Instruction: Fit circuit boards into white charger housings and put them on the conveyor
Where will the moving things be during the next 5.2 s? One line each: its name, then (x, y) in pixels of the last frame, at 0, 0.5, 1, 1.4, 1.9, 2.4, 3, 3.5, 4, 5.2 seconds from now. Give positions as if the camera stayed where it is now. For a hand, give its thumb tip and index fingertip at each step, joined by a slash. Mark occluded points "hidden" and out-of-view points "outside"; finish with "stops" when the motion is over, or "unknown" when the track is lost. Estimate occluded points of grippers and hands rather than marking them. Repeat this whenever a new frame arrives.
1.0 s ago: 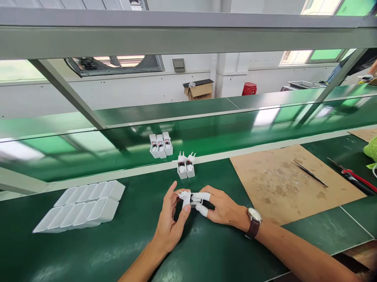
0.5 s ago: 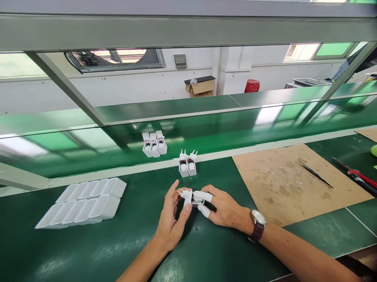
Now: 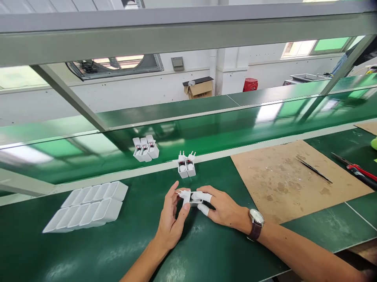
white charger housing with circuit board: (190, 197) (198, 198) (199, 201) (193, 201) (181, 196) (165, 175) (177, 169) (176, 166) (178, 167) (199, 137)
pair of white chargers with plugs: (187, 167) (187, 167) (187, 167) (187, 167) (187, 167) (187, 167) (189, 167) (188, 167) (189, 164) (207, 135)
left hand: (185, 203)/(178, 183) (198, 209)/(182, 186) (199, 212)/(183, 188) (202, 211)/(187, 185) (188, 198)/(176, 180) (168, 179)/(155, 170) (189, 171)/(166, 161) (193, 165)/(171, 160) (194, 167)/(171, 159) (207, 141)/(187, 133)
right hand: (201, 205)/(194, 196) (203, 195)/(196, 195) (201, 196)/(195, 203) (197, 202)/(193, 197) (200, 203)/(196, 194) (202, 210)/(194, 201) (202, 211)/(195, 204) unknown

